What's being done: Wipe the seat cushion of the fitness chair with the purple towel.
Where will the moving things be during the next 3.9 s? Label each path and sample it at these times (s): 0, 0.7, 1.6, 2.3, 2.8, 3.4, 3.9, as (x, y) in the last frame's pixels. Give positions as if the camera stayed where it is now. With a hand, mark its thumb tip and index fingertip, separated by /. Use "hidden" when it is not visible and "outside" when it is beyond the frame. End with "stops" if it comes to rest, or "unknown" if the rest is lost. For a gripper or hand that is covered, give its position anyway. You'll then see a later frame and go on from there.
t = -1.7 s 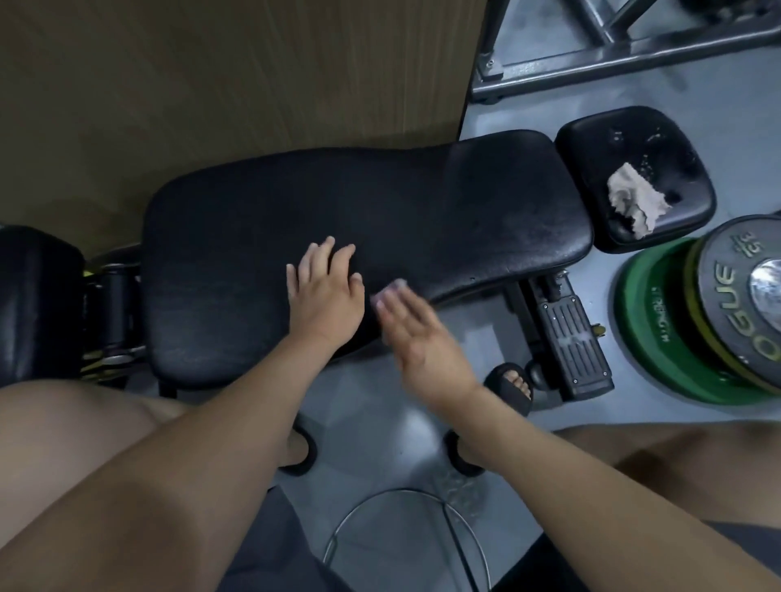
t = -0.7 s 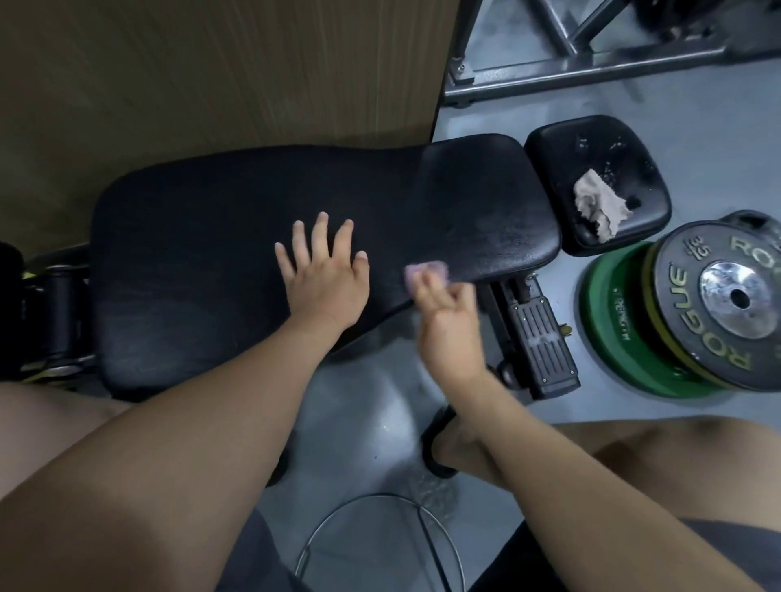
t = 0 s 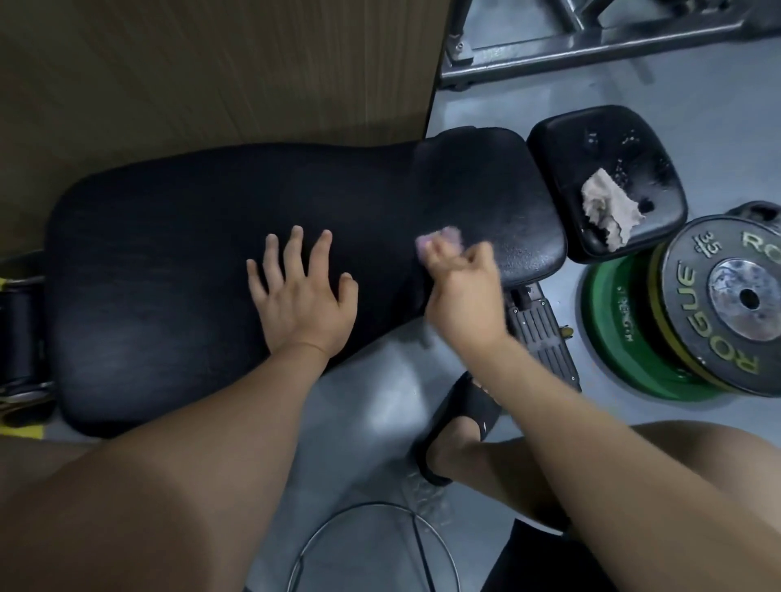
small purple towel: (438, 244) (422, 207) (367, 233) (391, 153) (302, 170) (337, 142) (323, 139)
right hand: (448, 277)/(425, 246) (441, 231)/(415, 215) (393, 251)/(363, 238) (407, 173)/(381, 157) (325, 184)/(292, 176) (345, 141)/(329, 150) (345, 135)/(317, 150)

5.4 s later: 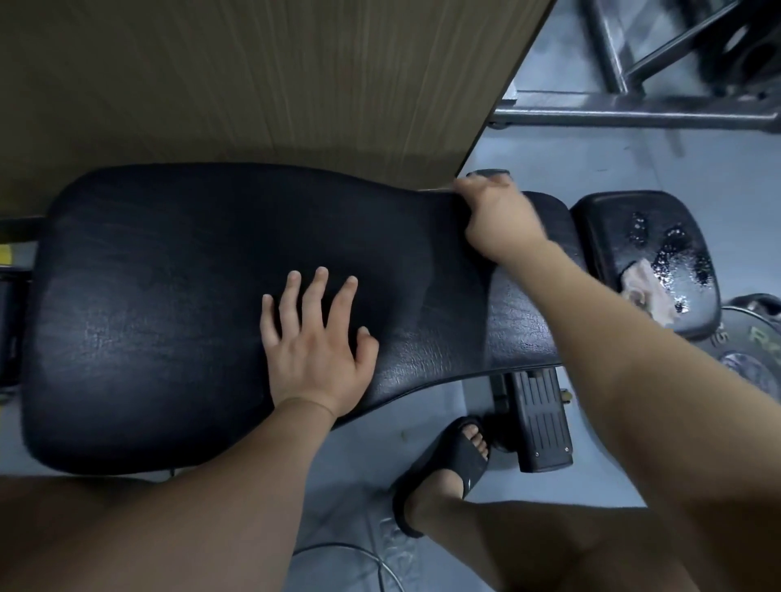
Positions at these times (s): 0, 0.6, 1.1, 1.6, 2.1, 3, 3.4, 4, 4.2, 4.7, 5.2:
small purple towel: (469, 181) (486, 195) (430, 244) (451, 258) (475, 240) (487, 274) (516, 287) (446, 352) (488, 340) (488, 349) (476, 405)
right hand: (487, 213)/(458, 182) (459, 230)/(471, 197) (448, 283)/(421, 252) (472, 290)/(456, 251) (501, 280)/(472, 234) (504, 307)/(482, 267) (531, 328)/(509, 284) (480, 394)/(440, 345) (492, 392)/(481, 334) (507, 390)/(483, 341) (485, 408)/(479, 405)

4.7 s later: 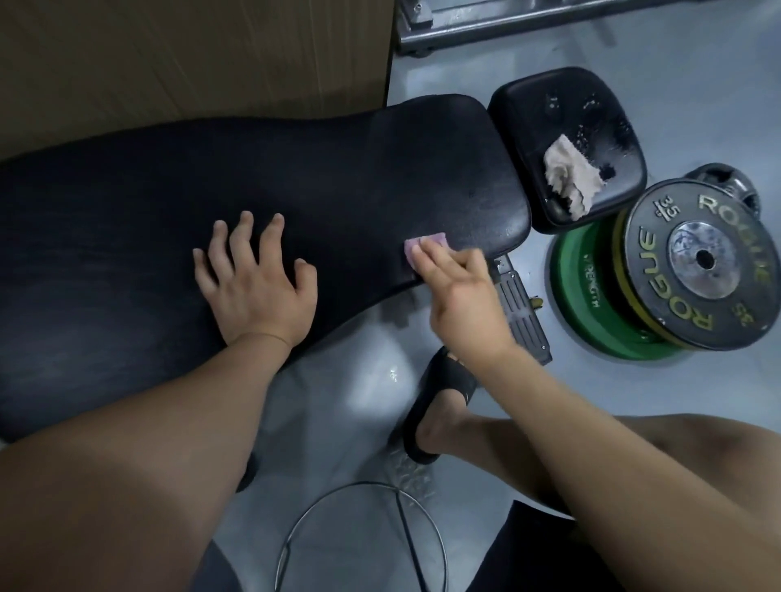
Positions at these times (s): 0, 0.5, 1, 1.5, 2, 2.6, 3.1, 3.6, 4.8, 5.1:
small purple towel: (425, 250) (425, 305) (400, 300) (383, 306) (438, 279) (465, 276) (515, 237) (470, 229) (476, 186) (490, 148)
left hand: (296, 261)/(271, 219) (298, 262)/(275, 220) (296, 262)/(275, 220) (297, 261)/(275, 219) (298, 261)/(275, 219) (360, 234)/(344, 190) (366, 233)/(352, 193) (362, 234)/(347, 194) (356, 234)/(337, 192) (358, 233)/(339, 189)
right hand: (450, 284)/(419, 244) (433, 306)/(428, 305) (405, 295)/(397, 304) (388, 307)/(391, 310) (442, 280)/(442, 279) (470, 278)/(484, 276) (512, 251)/(516, 237) (473, 244)/(474, 226) (490, 191)/(480, 189) (512, 163)/(495, 162)

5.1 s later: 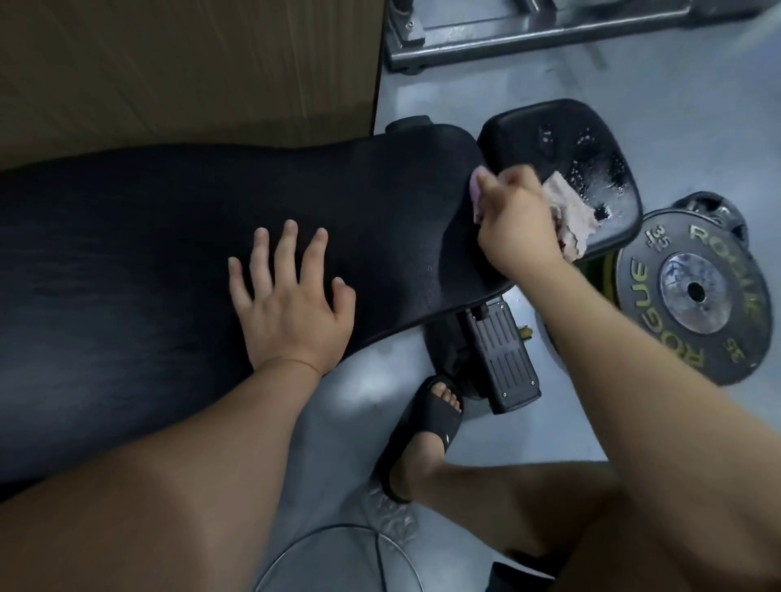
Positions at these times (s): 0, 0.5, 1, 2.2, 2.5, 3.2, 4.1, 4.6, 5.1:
small purple towel: (478, 192) (441, 209) (403, 236) (410, 150) (371, 165) (288, 162) (375, 250) (432, 221) (388, 311)
right hand: (501, 209)/(484, 207) (445, 210)/(445, 211) (413, 248)/(400, 232) (432, 170)/(406, 152) (393, 185)/(372, 172) (317, 183)/(288, 165) (398, 252)/(359, 244) (461, 230)/(425, 216) (411, 325)/(377, 302)

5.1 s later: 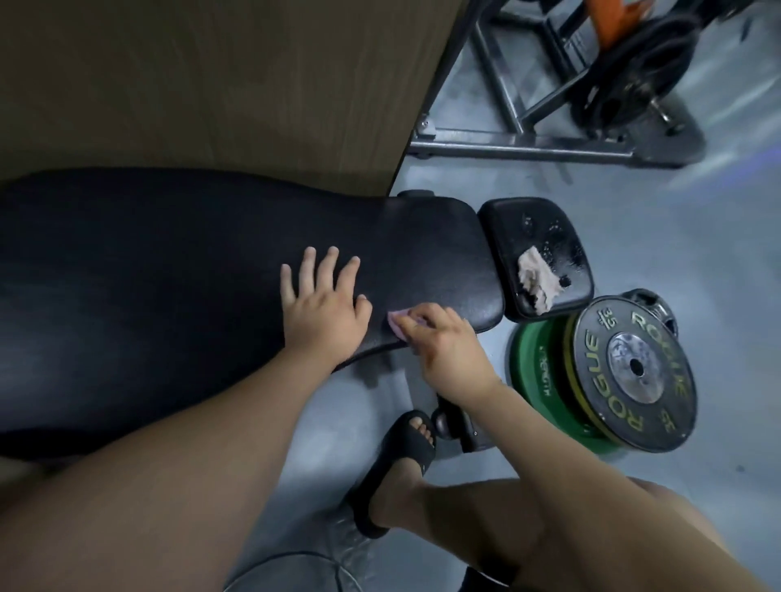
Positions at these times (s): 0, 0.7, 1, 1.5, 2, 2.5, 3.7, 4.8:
small purple towel: (403, 322) (341, 289) (281, 321) (252, 322) (260, 292) (229, 278) (161, 392) (147, 404)
left hand: (358, 297)/(351, 260) (195, 320)/(187, 283) (197, 319)/(187, 281) (196, 320)/(187, 284) (188, 321)/(189, 291) (86, 347)/(56, 298) (86, 404)/(39, 321) (32, 392)/(12, 343)
right hand: (419, 335)/(394, 315) (355, 302)/(337, 284) (296, 326)/(276, 310) (271, 322)/(245, 317) (285, 293)/(253, 287) (251, 284)/(220, 277) (182, 396)/(145, 389) (181, 413)/(137, 409)

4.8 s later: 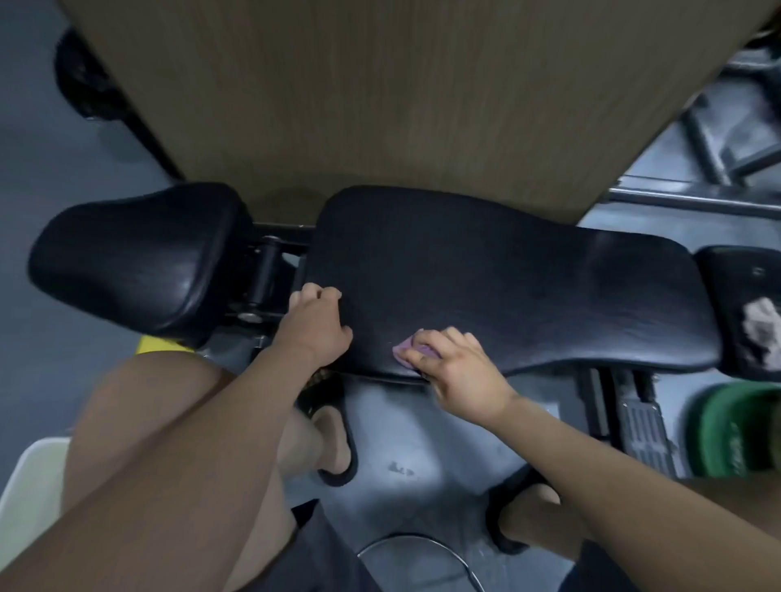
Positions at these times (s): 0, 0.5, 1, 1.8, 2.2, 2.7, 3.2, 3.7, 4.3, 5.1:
small purple towel: (411, 350) (512, 338) (555, 294) (736, 370) outside (685, 251) (613, 216) (589, 228) (627, 231) (687, 252)
left hand: (347, 323)/(337, 291) (478, 329)/(472, 295) (512, 343)/(508, 300) (760, 328)/(745, 353) outside (693, 237)/(689, 241) (603, 213)/(603, 214) (592, 223)/(579, 239) (640, 229)/(622, 236) (694, 248)/(676, 262)
right hand: (433, 363)/(403, 352) (523, 368)/(506, 336) (564, 324)/(547, 296) (736, 363)/(753, 359) outside outside (684, 319)/(678, 304) (684, 328)/(681, 312) (683, 346)/(681, 322) (699, 341)/(688, 323)

